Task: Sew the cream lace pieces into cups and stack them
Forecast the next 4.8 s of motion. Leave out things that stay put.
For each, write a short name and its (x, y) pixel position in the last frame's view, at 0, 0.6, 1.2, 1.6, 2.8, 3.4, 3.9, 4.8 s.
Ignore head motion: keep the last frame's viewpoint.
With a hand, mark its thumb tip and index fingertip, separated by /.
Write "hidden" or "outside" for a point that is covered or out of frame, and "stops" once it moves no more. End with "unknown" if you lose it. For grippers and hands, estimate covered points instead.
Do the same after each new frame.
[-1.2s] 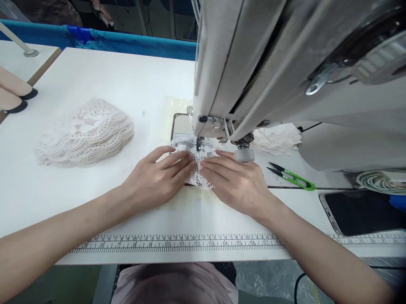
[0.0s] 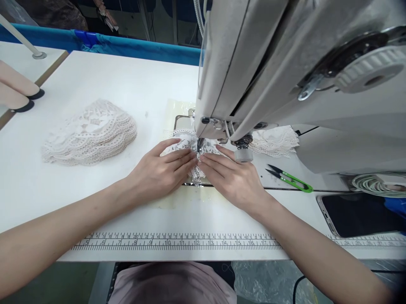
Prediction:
cream lace piece: (196, 153) (195, 146) (192, 141) (192, 139) (185, 212) (190, 218) (196, 216) (196, 217)
left hand: (189, 169)/(202, 162) (192, 170)/(200, 160) (193, 172)/(198, 160) (193, 164)/(199, 153) (191, 165)/(188, 156) (182, 172)/(183, 168) (188, 173)/(190, 175) (186, 174)/(189, 178)
right hand: (210, 166)/(200, 165) (212, 163)/(201, 160) (216, 163)/(202, 159) (216, 160)/(202, 154) (209, 197)/(207, 209) (199, 181)/(191, 171) (200, 177)/(194, 168) (204, 178)/(199, 173)

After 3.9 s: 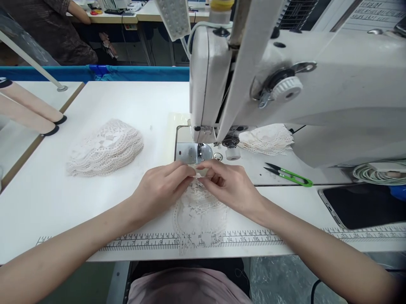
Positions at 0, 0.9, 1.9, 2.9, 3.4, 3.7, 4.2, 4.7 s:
cream lace piece: (200, 213) (201, 214) (205, 210) (219, 196) (215, 188) (212, 181) (213, 175) (213, 168)
left hand: (190, 175)/(192, 176) (189, 176)/(191, 179) (191, 176)/(194, 178) (195, 180)/(202, 171) (194, 177)/(202, 166) (197, 176)/(200, 165) (198, 178)/(202, 166) (201, 176)/(203, 161)
right hand: (202, 178)/(196, 171) (205, 179)/(200, 175) (208, 187)/(206, 192) (214, 155)/(217, 154) (207, 165)/(208, 156) (207, 162)/(207, 151) (209, 162)/(208, 151) (212, 158)/(210, 149)

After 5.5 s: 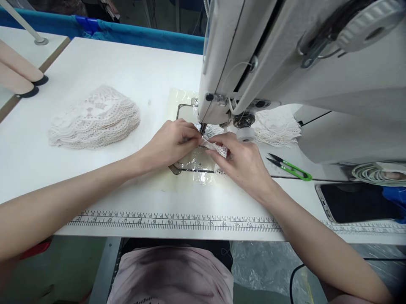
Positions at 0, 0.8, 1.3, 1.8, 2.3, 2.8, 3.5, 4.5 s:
cream lace piece: (214, 142) (212, 147) (213, 144) (214, 141) (214, 137) (211, 135) (212, 134) (189, 150)
left hand: (203, 139)/(204, 146) (199, 166)/(204, 153) (200, 159)/(205, 148) (199, 157)/(201, 147) (198, 152)/(201, 144) (198, 148)/(201, 142) (197, 148)/(203, 140) (176, 135)/(181, 134)
right hand: (211, 148)/(207, 144) (219, 158)/(206, 156) (219, 153)/(206, 150) (211, 154)/(204, 146) (212, 151)/(204, 142) (211, 149)/(206, 139) (211, 149)/(205, 137) (231, 148)/(213, 150)

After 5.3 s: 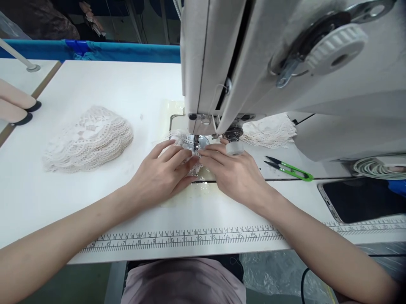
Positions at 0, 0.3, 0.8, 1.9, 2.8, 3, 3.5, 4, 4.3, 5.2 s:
cream lace piece: (187, 152) (187, 150) (184, 150) (183, 149) (182, 147) (182, 145) (180, 141) (180, 142) (180, 140) (179, 135)
left hand: (195, 175)/(197, 160) (195, 174)/(197, 160) (187, 170)/(192, 166) (189, 172)/(200, 165) (189, 173)/(198, 164) (190, 173)/(197, 162) (190, 167)/(197, 156) (191, 174)/(197, 162) (190, 171)/(196, 160) (171, 145)/(173, 150)
right hand: (220, 162)/(202, 163) (220, 161)/(201, 161) (209, 164)/(195, 156) (204, 167)/(198, 167) (204, 168)/(198, 165) (204, 168)/(198, 164) (206, 163)/(198, 157) (217, 160)/(198, 158) (217, 158)/(199, 155) (209, 159)/(198, 153)

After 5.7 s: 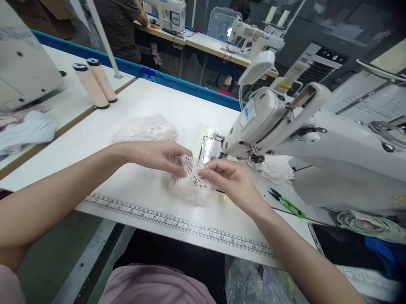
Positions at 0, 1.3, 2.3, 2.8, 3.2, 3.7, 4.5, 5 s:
cream lace piece: (190, 179) (152, 127) stops
cream lace piece: hidden (277, 164) (249, 175) (206, 208) (203, 203) (209, 198) stops
right hand: (199, 171)/(201, 179) (263, 175)/(254, 170) (250, 182)/(244, 184) (239, 228)/(238, 239) (222, 190)/(225, 191) (226, 184)/(223, 178) (229, 183)/(228, 179) (228, 185)/(225, 180)

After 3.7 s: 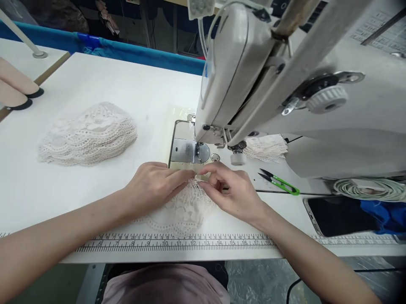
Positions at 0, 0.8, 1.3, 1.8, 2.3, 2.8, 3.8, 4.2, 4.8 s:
cream lace piece: (181, 207) (182, 209) (181, 209) (181, 210) (178, 210) (177, 214) (190, 197) (195, 190) (195, 180)
left hand: (187, 177)/(192, 175) (187, 180)/(198, 175) (187, 180)/(196, 177) (191, 184)/(189, 183) (188, 186)/(191, 185) (187, 188)/(198, 180) (188, 180)/(197, 177) (193, 182)/(201, 174) (196, 177)/(201, 164)
right hand: (202, 182)/(198, 175) (205, 181)/(202, 177) (204, 184)/(199, 178) (206, 183)/(198, 182) (204, 194)/(203, 194) (203, 195)/(205, 199) (198, 164)/(196, 166) (214, 162)/(207, 157) (213, 166)/(203, 157)

